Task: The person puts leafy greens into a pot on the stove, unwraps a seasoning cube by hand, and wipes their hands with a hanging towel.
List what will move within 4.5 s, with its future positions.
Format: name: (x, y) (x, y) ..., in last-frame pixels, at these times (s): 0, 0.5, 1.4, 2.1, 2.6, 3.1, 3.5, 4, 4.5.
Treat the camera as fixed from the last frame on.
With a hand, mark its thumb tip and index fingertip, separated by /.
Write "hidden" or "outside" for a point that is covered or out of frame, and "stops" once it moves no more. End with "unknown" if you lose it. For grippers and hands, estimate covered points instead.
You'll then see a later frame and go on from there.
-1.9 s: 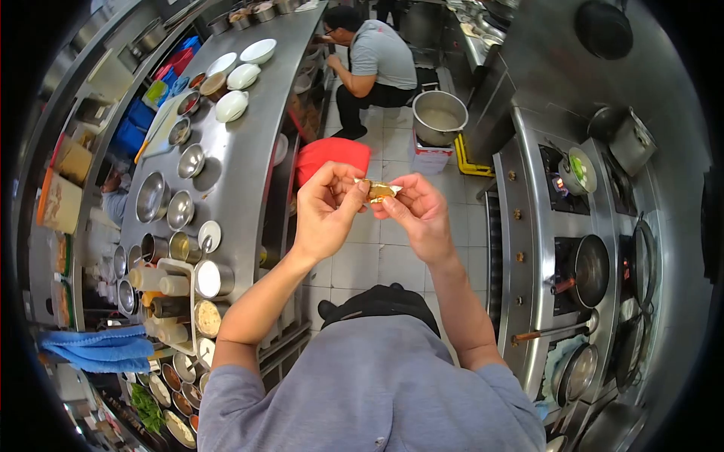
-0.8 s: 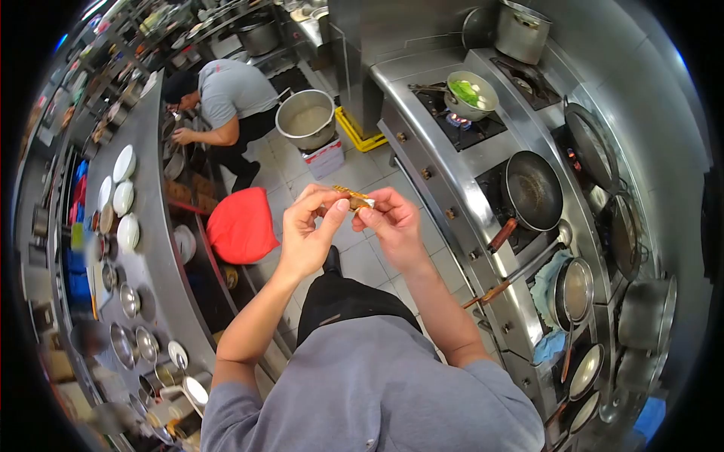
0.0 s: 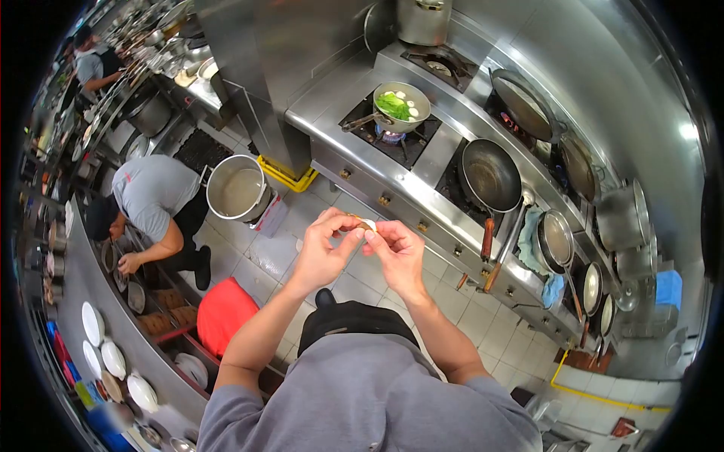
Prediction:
foil-wrapped seasoning cube: (364, 225) (400, 231) (432, 285) (354, 315) (378, 402) outside hidden hidden hidden
left hand: (361, 233)/(361, 226) (393, 237)/(393, 233) (380, 153)/(380, 161) (361, 327)/(351, 314) (386, 403)/(381, 399) outside unknown
right hand: (370, 233)/(370, 227) (403, 240)/(404, 238) (436, 291)/(435, 291) (364, 313)/(359, 314) (381, 398)/(378, 400) (374, 433)/(372, 432) outside outside outside

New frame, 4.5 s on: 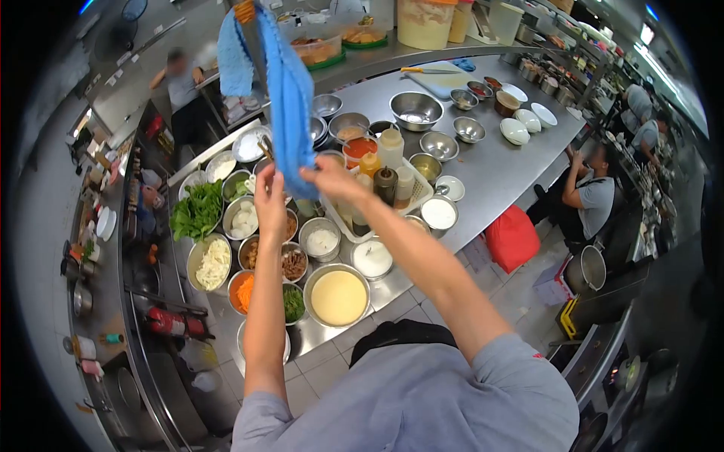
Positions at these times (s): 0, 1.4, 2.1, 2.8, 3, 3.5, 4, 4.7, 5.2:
long blue towel: (291, 107) (302, 128) stops
left hand: (279, 173)/(279, 168) (366, 256)/(367, 256) (470, 355)/(448, 351) (417, 360)/(412, 362) (437, 326)/(431, 329) (488, 268)/(482, 271) (485, 350)/(479, 352) (478, 343)/(472, 348) (442, 371)/(444, 376)
right hand: (300, 171)/(296, 169) (451, 334)/(446, 322) (519, 388)/(506, 395) (515, 343)/(511, 344) (521, 335)/(511, 347) (536, 303)/(534, 307) (549, 294)/(548, 297) (517, 262)/(514, 263) (458, 297)/(450, 290)

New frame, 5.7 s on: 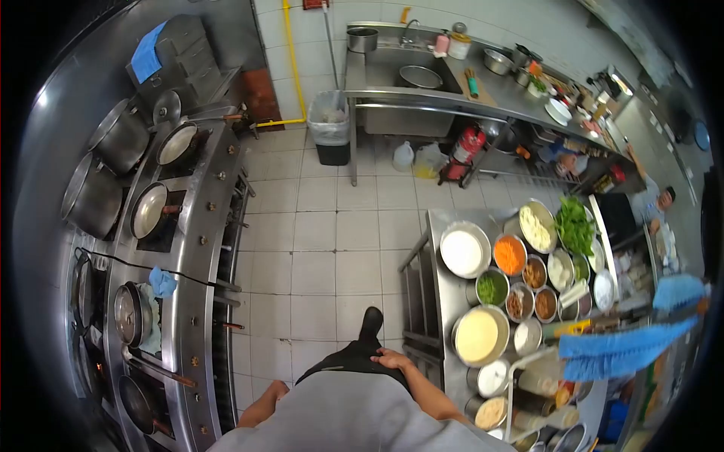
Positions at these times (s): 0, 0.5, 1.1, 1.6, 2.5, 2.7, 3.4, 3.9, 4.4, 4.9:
left hand: (294, 393)/(290, 392) (296, 319)/(297, 323) (268, 213)/(266, 216) (287, 169)/(287, 171) (341, 148)/(341, 149) (345, 159)/(345, 164) (440, 155)/(438, 155) (511, 157)/(509, 157) (546, 168)/(544, 168) (561, 168)/(559, 169)
right hand: (372, 358)/(379, 351) (368, 272)/(369, 274) (376, 232)/(378, 235) (376, 219)/(376, 221) (352, 198)/(340, 198) (329, 215)/(327, 222) (456, 180)/(452, 187) (515, 179)/(506, 196) (534, 204)/(529, 207) (584, 214)/(581, 217)

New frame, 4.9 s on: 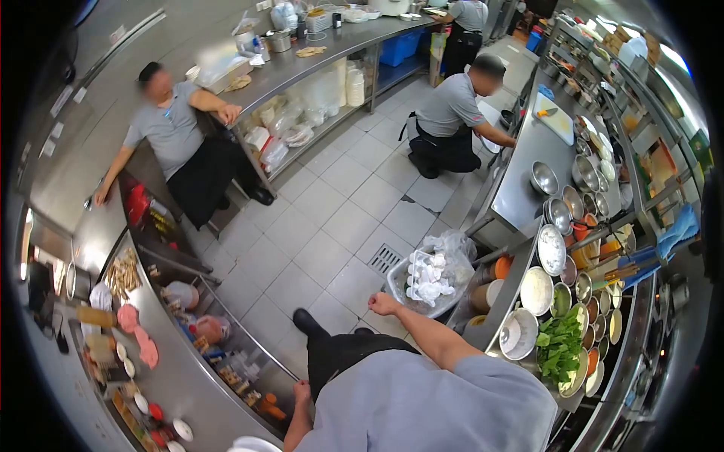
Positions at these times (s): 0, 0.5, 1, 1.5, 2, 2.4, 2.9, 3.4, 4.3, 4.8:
left hand: (305, 380)/(308, 381) (251, 286)/(252, 288) (280, 233)/(280, 234) (267, 268)/(267, 271) (269, 259)/(269, 263) (285, 253)/(286, 256) (323, 334)/(321, 335) (361, 413)/(362, 411) (488, 419)/(485, 417) (489, 440)/(486, 437)
right hand: (369, 307)/(372, 306) (376, 307)/(376, 311) (355, 324)/(354, 326) (360, 317)/(358, 320) (370, 281)/(376, 276) (494, 158)/(530, 152) (387, 312)/(389, 313) (404, 280)/(402, 277) outside outside

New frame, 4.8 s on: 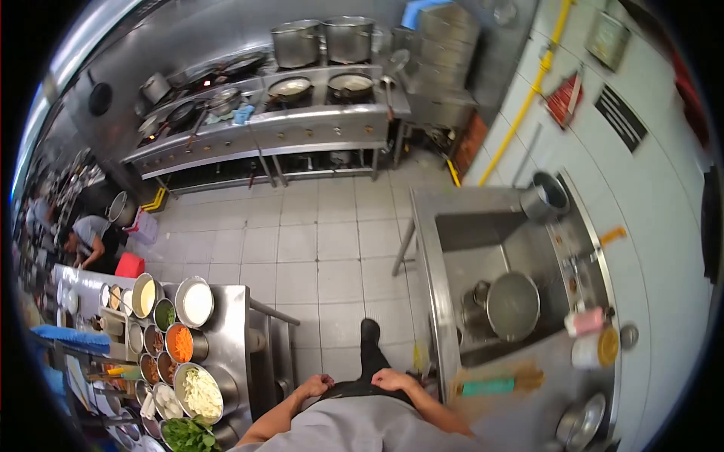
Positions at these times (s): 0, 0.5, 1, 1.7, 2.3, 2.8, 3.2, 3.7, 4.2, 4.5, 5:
left hand: (331, 385)/(331, 383) (298, 345)/(298, 347) (295, 312)/(297, 314) (188, 212)/(192, 213) (55, 138)/(63, 136) (40, 172)/(42, 177) (30, 199)/(29, 209) (64, 224)/(67, 237) (116, 243)/(122, 247) (152, 215)/(154, 212) (174, 232)/(178, 230)
right hand: (376, 383)/(372, 383) (351, 263)/(352, 263) (295, 191)/(296, 192) (245, 184)/(247, 186) (77, 204)/(73, 209) (36, 269)/(30, 272) unknown

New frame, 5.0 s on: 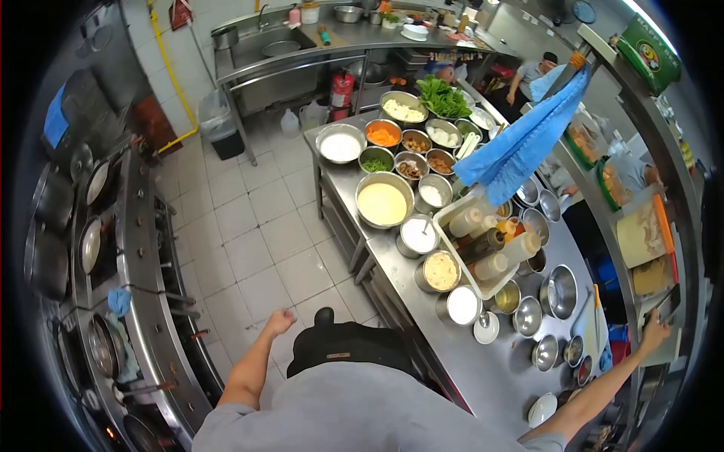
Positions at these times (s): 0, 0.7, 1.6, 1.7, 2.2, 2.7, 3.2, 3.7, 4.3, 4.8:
black smartphone: (667, 305) (658, 337) (655, 357) (657, 357) (662, 334) (672, 331) (674, 321) (665, 311) stops
left hand: (295, 319)/(290, 319) (310, 327)/(311, 330) (288, 295)/(292, 295) (289, 295)/(294, 295) (298, 295)/(295, 296) (280, 297)/(277, 296) (312, 294)/(314, 291) (303, 306)/(305, 306) (302, 310)/(297, 308) (274, 316)/(271, 316)
right hand: (656, 310)/(666, 324) (663, 338)/(661, 337) (664, 361)/(661, 348) (661, 366)/(658, 349) (665, 344)/(662, 331) (665, 321)/(670, 326) (663, 310)/(672, 330) (653, 309)/(660, 323) (653, 310)/(661, 328) (651, 313)/(660, 334)

